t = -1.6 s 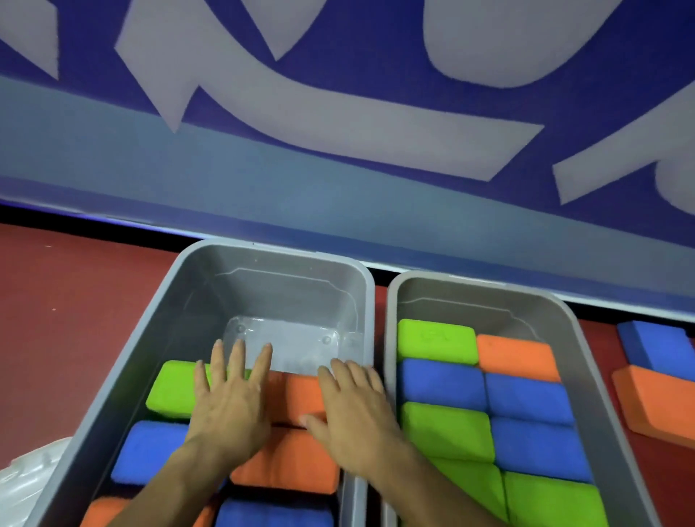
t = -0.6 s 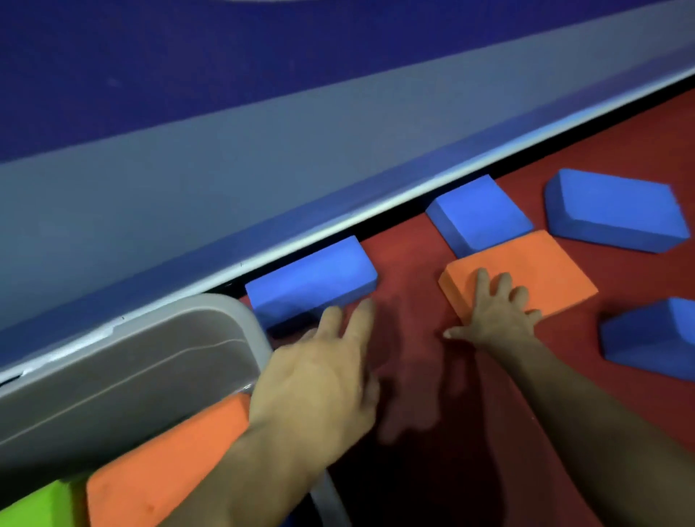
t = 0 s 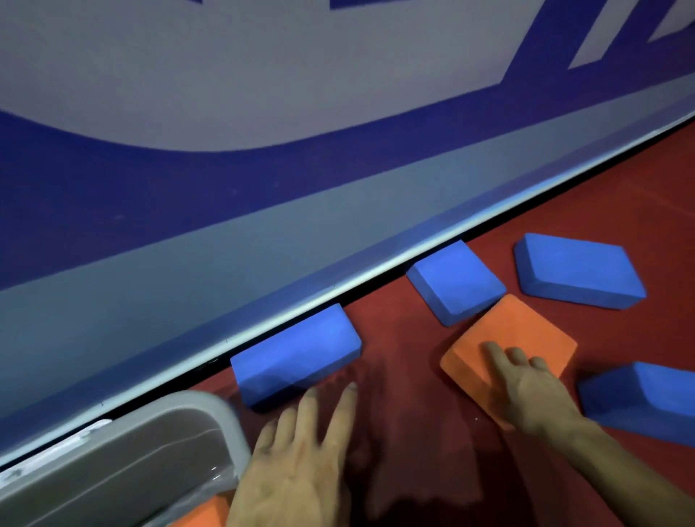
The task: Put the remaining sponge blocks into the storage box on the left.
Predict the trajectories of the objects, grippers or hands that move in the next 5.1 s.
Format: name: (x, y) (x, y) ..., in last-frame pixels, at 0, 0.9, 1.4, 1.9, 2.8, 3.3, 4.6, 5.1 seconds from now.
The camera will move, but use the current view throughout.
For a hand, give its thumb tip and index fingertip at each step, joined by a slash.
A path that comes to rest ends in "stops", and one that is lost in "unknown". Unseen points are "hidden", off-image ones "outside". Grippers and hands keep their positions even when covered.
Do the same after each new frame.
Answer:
orange sponge block: (508, 355) (440, 440) (404, 466) (397, 473) hidden hidden hidden hidden
blue sponge block: (295, 355) (295, 355) (298, 353) (314, 363) hidden hidden hidden hidden
blue sponge block: (643, 400) (643, 400) (643, 400) (643, 400) (643, 400) (643, 400) (643, 400) outside
left hand: (337, 526)/(347, 410) (436, 438)/(446, 399) (394, 446)/(401, 446) outside/(351, 511) unknown
right hand: (489, 397)/(487, 341) (444, 336)/(449, 297) (331, 336)/(363, 324) (350, 377)/(366, 364) unknown

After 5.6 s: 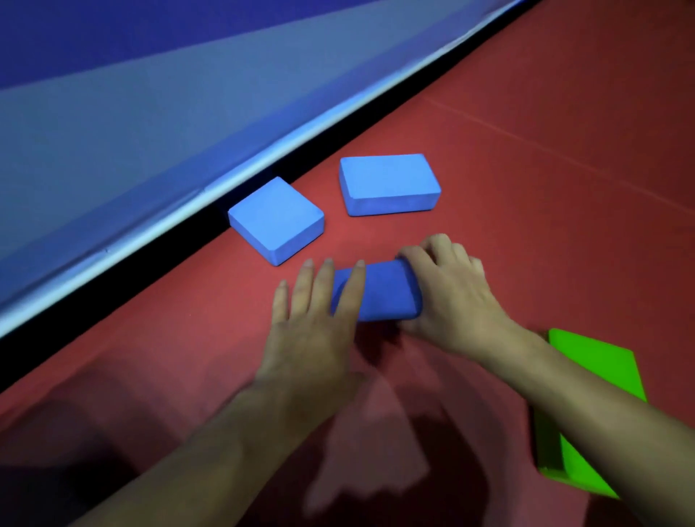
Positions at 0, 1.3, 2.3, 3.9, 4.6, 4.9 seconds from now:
blue sponge block: (375, 290) (279, 400) hidden hidden hidden hidden
green sponge block: (592, 407) (446, 459) hidden hidden hidden hidden
left hand: (367, 376)/(359, 261) (300, 455)/(302, 367) unknown
right hand: (399, 323)/(401, 261) (414, 444)/(452, 371) unknown

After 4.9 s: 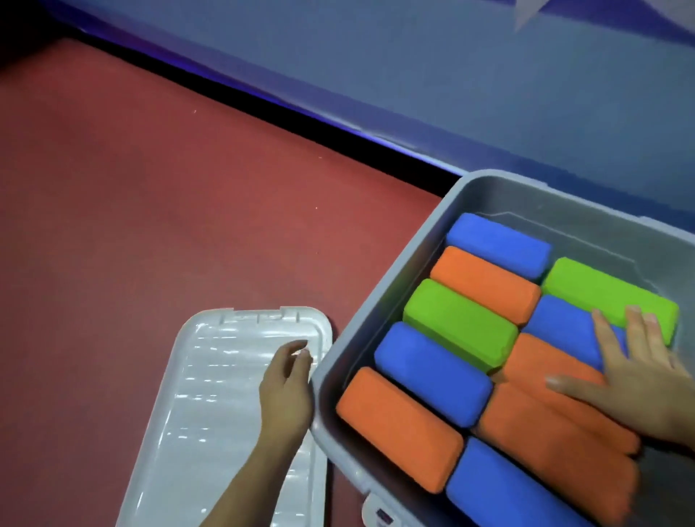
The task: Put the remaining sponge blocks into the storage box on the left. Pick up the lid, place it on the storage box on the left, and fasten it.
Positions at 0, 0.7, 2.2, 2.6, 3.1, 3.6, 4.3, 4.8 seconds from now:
white plastic box lid: (226, 424) (216, 419) (533, 296) (533, 333) (525, 327) (544, 328) (502, 333) (498, 365)
left hand: (303, 356)/(312, 346) (323, 406)/(320, 400) (396, 174)/(395, 198) (438, 228)/(428, 246) (523, 202)/(514, 176) (590, 190)/(579, 190) (581, 242)/(581, 211) outside/(465, 463)
right hand: (559, 372)/(601, 305) (393, 358)/(390, 305) outside outside (605, 213)/(628, 200) (588, 215)/(607, 200) (589, 242)/(601, 212) outside/(504, 489)

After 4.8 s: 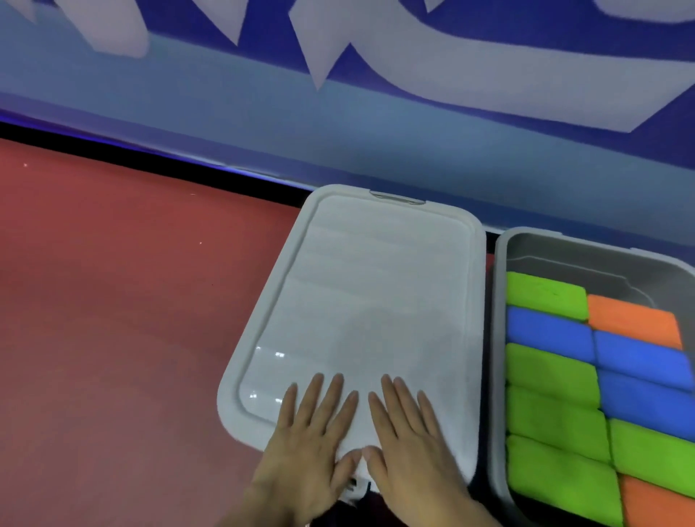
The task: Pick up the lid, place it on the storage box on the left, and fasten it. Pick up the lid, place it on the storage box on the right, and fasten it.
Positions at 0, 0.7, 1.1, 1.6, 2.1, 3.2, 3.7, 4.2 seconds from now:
white plastic box lid: (364, 326) (365, 329) (364, 325) (411, 330) stops
left hand: (358, 455)/(349, 397) (325, 500)/(340, 429) (375, 467)/(370, 415) outside outside outside outside outside/(640, 476)
right hand: (367, 457)/(379, 404) (350, 488)/(374, 432) (383, 442)/(390, 419) outside outside unknown

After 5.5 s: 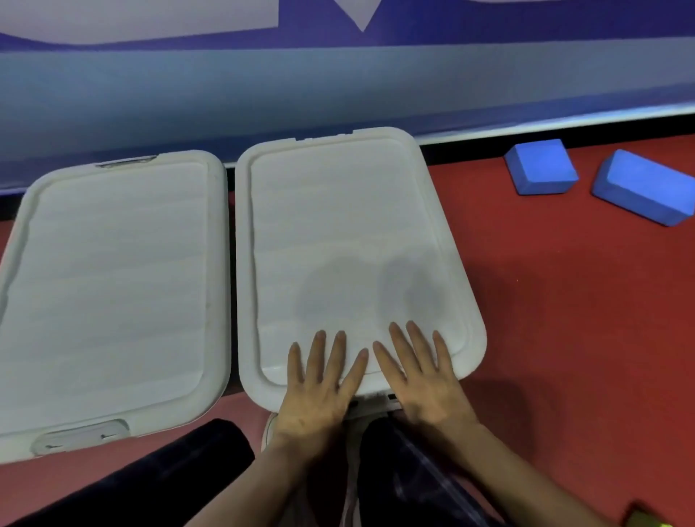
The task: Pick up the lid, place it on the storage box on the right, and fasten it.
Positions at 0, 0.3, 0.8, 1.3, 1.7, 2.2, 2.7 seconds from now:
white plastic box lid: (353, 261) (348, 263) (350, 261) (327, 183) (326, 188) (323, 180) (328, 199)
left hand: (335, 409)/(353, 350) (362, 421)/(357, 354) (365, 395)/(358, 364) (326, 167)/(316, 139) (330, 147)/(315, 122) (333, 146)/(315, 146) (327, 198)/(313, 167)
right hand: (395, 380)/(386, 339) (390, 394)/(385, 346) (380, 400)/(390, 363) (338, 157)/(347, 133) (325, 131)/(334, 130) (322, 136)/(334, 141) (339, 192)/(347, 173)

